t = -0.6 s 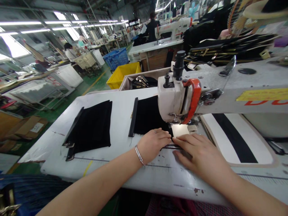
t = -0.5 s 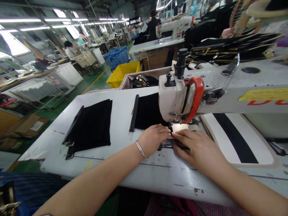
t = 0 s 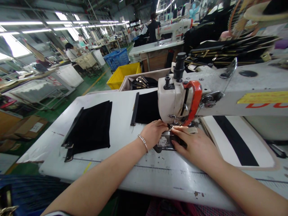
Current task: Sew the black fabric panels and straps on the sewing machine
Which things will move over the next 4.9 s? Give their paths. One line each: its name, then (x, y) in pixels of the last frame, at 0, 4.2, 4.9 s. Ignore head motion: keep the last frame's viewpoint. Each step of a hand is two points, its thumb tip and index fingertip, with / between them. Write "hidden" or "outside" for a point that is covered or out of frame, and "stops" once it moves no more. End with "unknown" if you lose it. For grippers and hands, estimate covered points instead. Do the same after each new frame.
black fabric panel with zipper strip: (90, 127) (76, 128) (129, 177)
beige rounded panel: (236, 140) (176, 174) (181, 184)
left hand: (165, 130)/(170, 130) (106, 123)/(105, 120) (146, 130)/(144, 123)
right hand: (176, 141)/(173, 130) (196, 175)/(188, 160) (177, 149)/(171, 137)

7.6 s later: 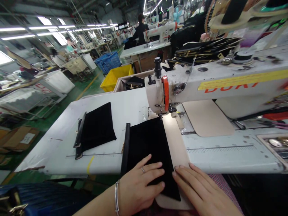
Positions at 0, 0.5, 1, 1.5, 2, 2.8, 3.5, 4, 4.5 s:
black fabric panel with zipper strip: (148, 150) (146, 149) (142, 130) (141, 119) (140, 111) (140, 103) (139, 102) (136, 97) (133, 80)
beige rounded panel: (176, 153) (177, 151) (173, 138) (170, 129) (169, 121) (169, 119) (169, 117) hidden hidden
left hand: (155, 189)/(165, 187) (165, 157)/(170, 142) (166, 163)/(170, 156) (163, 150)/(166, 148) (160, 134)/(164, 133) (157, 120)/(161, 120) (156, 119)/(160, 120) (148, 113)/(149, 114) (145, 112)/(147, 105)

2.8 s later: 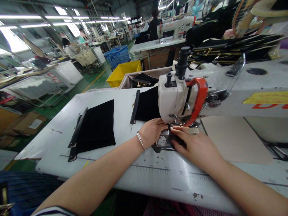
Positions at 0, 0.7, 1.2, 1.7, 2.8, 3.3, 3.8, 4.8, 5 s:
black fabric panel with zipper strip: (147, 106) (146, 105) (143, 98) (142, 79) stops
black fabric panel with zipper strip: (95, 127) (95, 127) (95, 127) (95, 127) (95, 127) (95, 127) (95, 127) (55, 159) (146, 182)
beige rounded panel: (234, 139) (234, 139) (234, 139) hidden (194, 200) (180, 182) (179, 179) (181, 182) (192, 192)
left hand: (165, 128)/(169, 129) (164, 127)/(168, 129) (155, 117)/(155, 119) (152, 116)/(155, 108) (182, 181)/(189, 164) (172, 155)/(176, 141) (150, 127)/(155, 122) (92, 106)/(103, 111) (160, 135)/(160, 135)

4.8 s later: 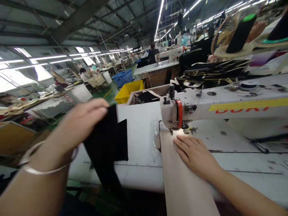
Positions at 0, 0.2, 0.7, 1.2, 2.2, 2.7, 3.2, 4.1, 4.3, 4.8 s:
black fabric panel with zipper strip: (103, 150) (157, 178) (161, 175) (161, 174) (158, 164) (158, 164) (156, 148) (155, 131) (154, 130) (153, 124)
beige rounded panel: (184, 174) (193, 180) (196, 177) (195, 176) (189, 168) (190, 166) (186, 153) (182, 141) (182, 141) (181, 137)
left hand: (123, 117)/(126, 120) (165, 138)/(165, 139) (168, 135)/(168, 136) (171, 144)/(174, 140) (172, 211)/(183, 208) (178, 179)/(183, 164) (177, 184)/(184, 176) (173, 155)/(177, 152) (173, 153)/(177, 151) (170, 146)/(175, 145)
right hand: (180, 150)/(175, 141) (180, 150)/(175, 141) (177, 152)/(174, 138) (177, 153)/(174, 139) outside/(190, 193) unknown

